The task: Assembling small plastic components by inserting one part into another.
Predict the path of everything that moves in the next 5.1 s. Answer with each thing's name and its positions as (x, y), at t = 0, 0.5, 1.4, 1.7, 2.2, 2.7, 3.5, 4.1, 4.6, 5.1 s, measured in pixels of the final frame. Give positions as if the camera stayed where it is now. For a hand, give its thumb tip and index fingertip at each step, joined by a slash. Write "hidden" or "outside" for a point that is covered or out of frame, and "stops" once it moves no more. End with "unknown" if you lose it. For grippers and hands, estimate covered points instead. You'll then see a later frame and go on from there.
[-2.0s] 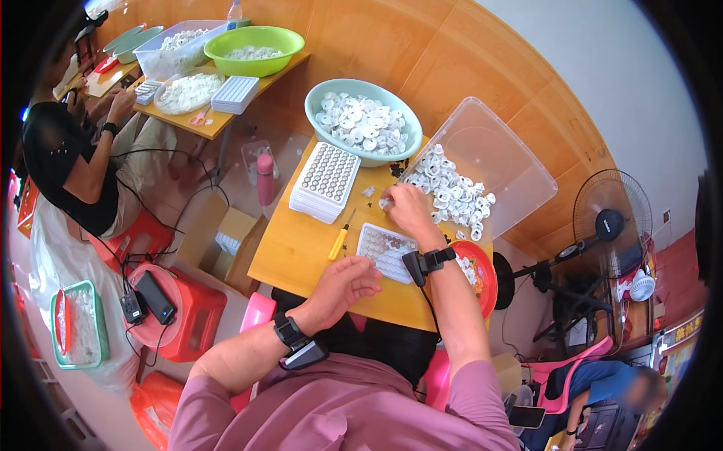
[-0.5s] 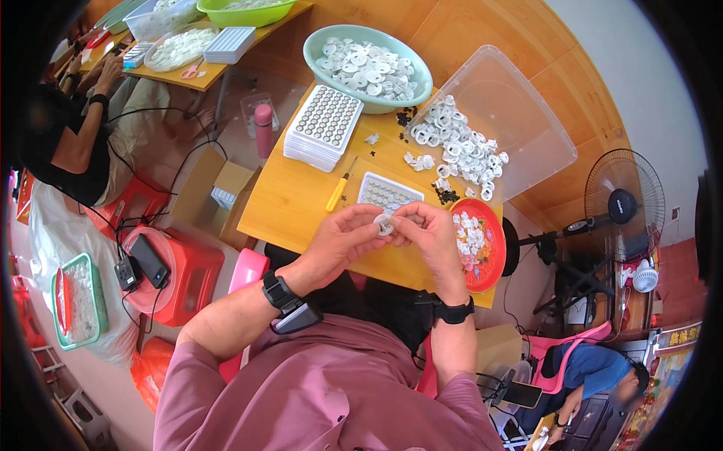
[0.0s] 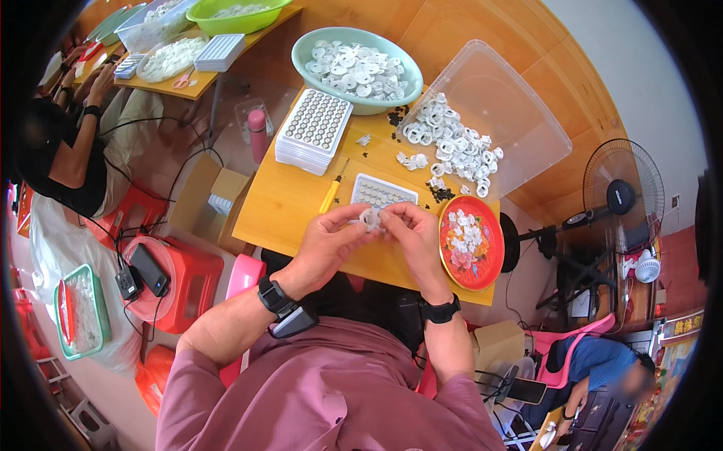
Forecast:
round white plastic housing: (371, 219) (348, 199) (360, 214) (366, 220) (367, 218) (353, 206) (364, 213) stops
left hand: (359, 221)/(369, 208) (339, 200)/(346, 188) (346, 205)/(364, 202) (352, 210)/(370, 208) (357, 216)/(371, 206) (339, 203)/(352, 196) (351, 209)/(365, 201) stops
right hand: (385, 216)/(382, 217) (389, 219)/(382, 208) (394, 213)/(395, 208) (381, 225)/(383, 222) (379, 222)/(379, 222) (400, 209)/(402, 204) (383, 218)/(387, 212) (377, 219)/(377, 217) stops

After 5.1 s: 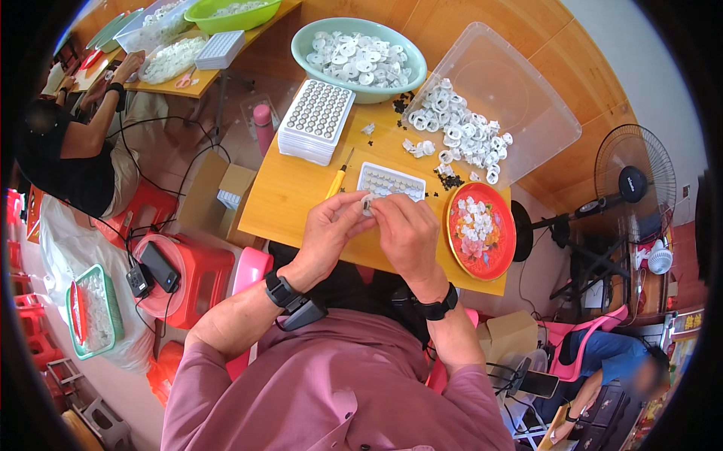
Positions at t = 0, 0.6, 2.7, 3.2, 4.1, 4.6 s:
round white plastic housing: (368, 204) (373, 210) (377, 217) (375, 218) (378, 222) (377, 215)
right hand: (383, 209)/(379, 206) (382, 208)/(384, 205) (430, 212)/(429, 205) (405, 213)/(403, 205) (392, 222)/(391, 215) (411, 213)/(416, 208)

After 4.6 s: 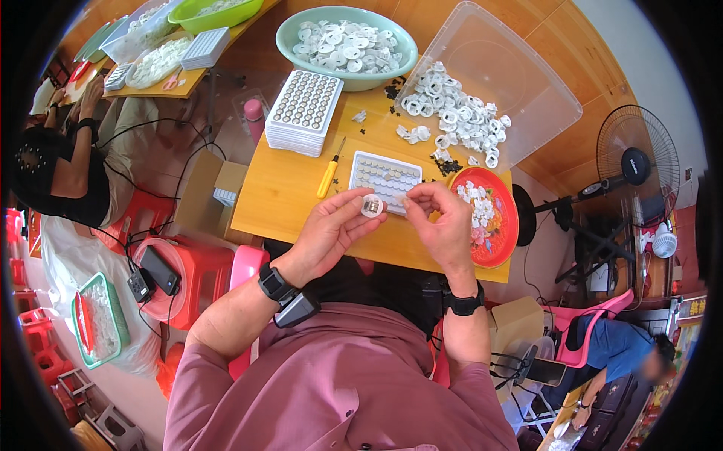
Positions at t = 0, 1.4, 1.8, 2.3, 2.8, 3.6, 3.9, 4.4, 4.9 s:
right hand: (407, 201)/(412, 195) (389, 208)/(392, 201) (395, 205)/(397, 198) (389, 209)/(393, 202) (387, 209)/(390, 204) (383, 210)/(384, 203) (378, 214)/(380, 205) (384, 210)/(390, 198) (377, 219)/(376, 214)

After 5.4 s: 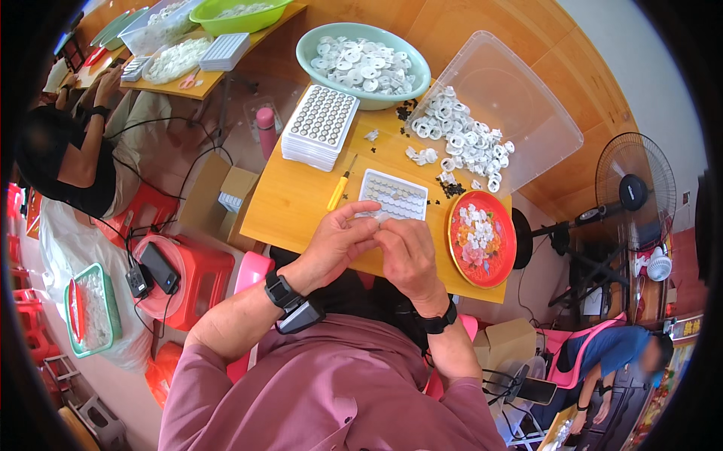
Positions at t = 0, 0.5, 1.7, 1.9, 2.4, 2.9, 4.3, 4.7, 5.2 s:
round white plastic housing: (377, 223) (382, 229) (354, 63) hidden hidden hidden hidden hidden hidden
round white plastic housing: hidden hidden (381, 161) (377, 201) (395, 247) (399, 265) (379, 224) (380, 224) (362, 203)
left hand: (372, 221)/(379, 206) (370, 224)/(377, 211) (358, 207)/(370, 203) (355, 200)/(371, 197) (381, 237)/(391, 237) (390, 259)/(399, 251) (369, 221)/(384, 212) (370, 223)/(383, 211) (351, 204)/(364, 194)
right hand: (385, 238)/(383, 234) (391, 231)/(391, 225) (390, 159)/(388, 154) (387, 198)/(379, 189) (396, 235)/(389, 229) (390, 228)/(381, 211) (393, 226)/(394, 224) (392, 225)/(393, 223) (406, 208)/(403, 201)

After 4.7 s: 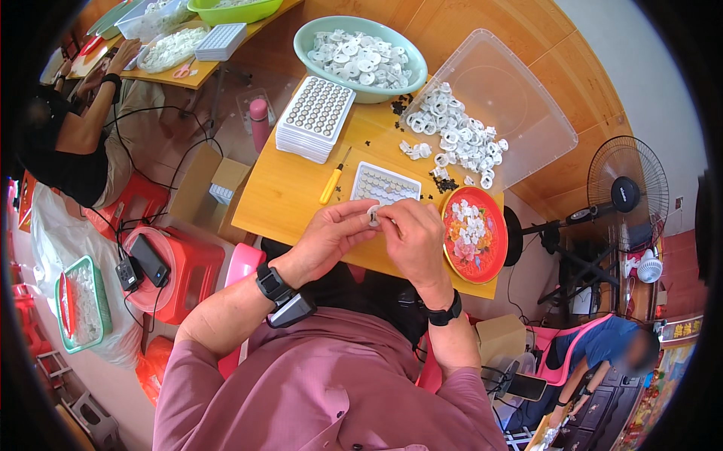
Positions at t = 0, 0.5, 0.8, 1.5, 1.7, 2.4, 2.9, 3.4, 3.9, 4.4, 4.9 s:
round white plastic housing: (374, 215) (356, 195) (358, 197) (368, 208) (367, 208) (365, 218) (364, 224) (362, 229) (365, 221) stops
left hand: (364, 214)/(376, 203) (345, 195)/(358, 186) (346, 195)/(357, 187) (356, 204)/(369, 196) (357, 206)/(369, 196) (356, 215)/(367, 208) (358, 221)/(368, 212) (363, 229)/(369, 225) (354, 209)/(369, 209) stops
right hand: (386, 217)/(387, 215) (400, 201)/(397, 194) (387, 207)/(386, 201) (379, 210)/(380, 207) (381, 211)/(379, 208) (377, 221)/(379, 220) (372, 222)/(377, 218) (463, 213)/(465, 213) (461, 217)/(459, 217) (469, 209)/(469, 210) (381, 223)/(386, 217)

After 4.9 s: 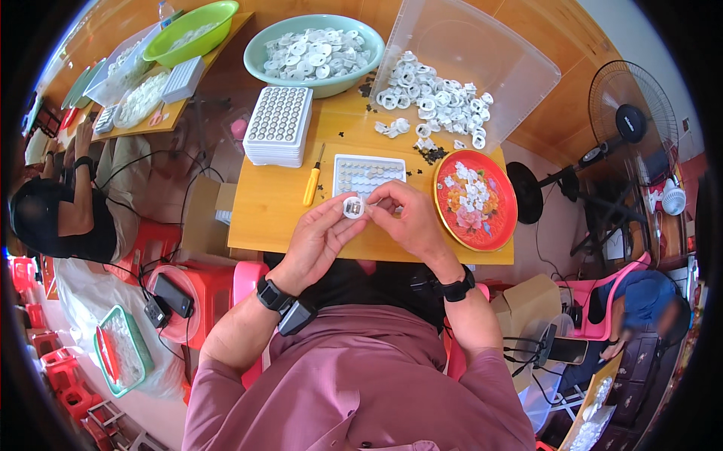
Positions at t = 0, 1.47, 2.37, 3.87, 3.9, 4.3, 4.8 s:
left hand: (338, 204)/(354, 195) (345, 207)/(361, 200) (355, 215)/(359, 208) (350, 212)/(359, 201) stops
right hand: (369, 211)/(374, 204) (369, 213)/(368, 207) (365, 218)/(363, 212) (367, 221)/(364, 206) (367, 222)/(363, 208) (365, 217)/(368, 208) (361, 225)/(363, 222)

